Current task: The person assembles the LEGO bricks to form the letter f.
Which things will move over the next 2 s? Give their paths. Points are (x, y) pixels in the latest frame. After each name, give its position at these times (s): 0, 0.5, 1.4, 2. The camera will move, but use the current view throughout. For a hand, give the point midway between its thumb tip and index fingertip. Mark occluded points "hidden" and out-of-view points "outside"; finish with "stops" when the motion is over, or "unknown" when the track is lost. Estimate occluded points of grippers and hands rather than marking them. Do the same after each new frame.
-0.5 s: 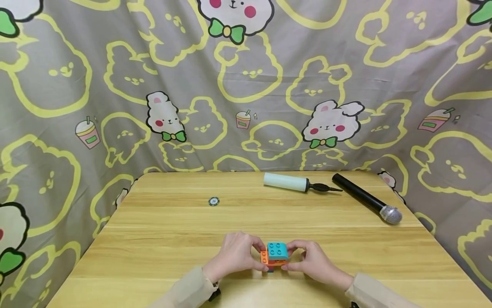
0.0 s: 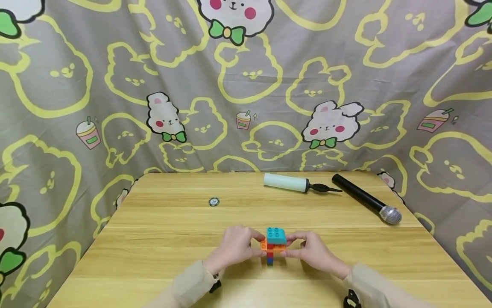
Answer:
multicolored LEGO brick assembly: (274, 245) (271, 219) (269, 220) (268, 222)
left hand: (266, 249) (263, 228) (258, 222) (258, 224)
right hand: (283, 250) (280, 218) (277, 223) (277, 224)

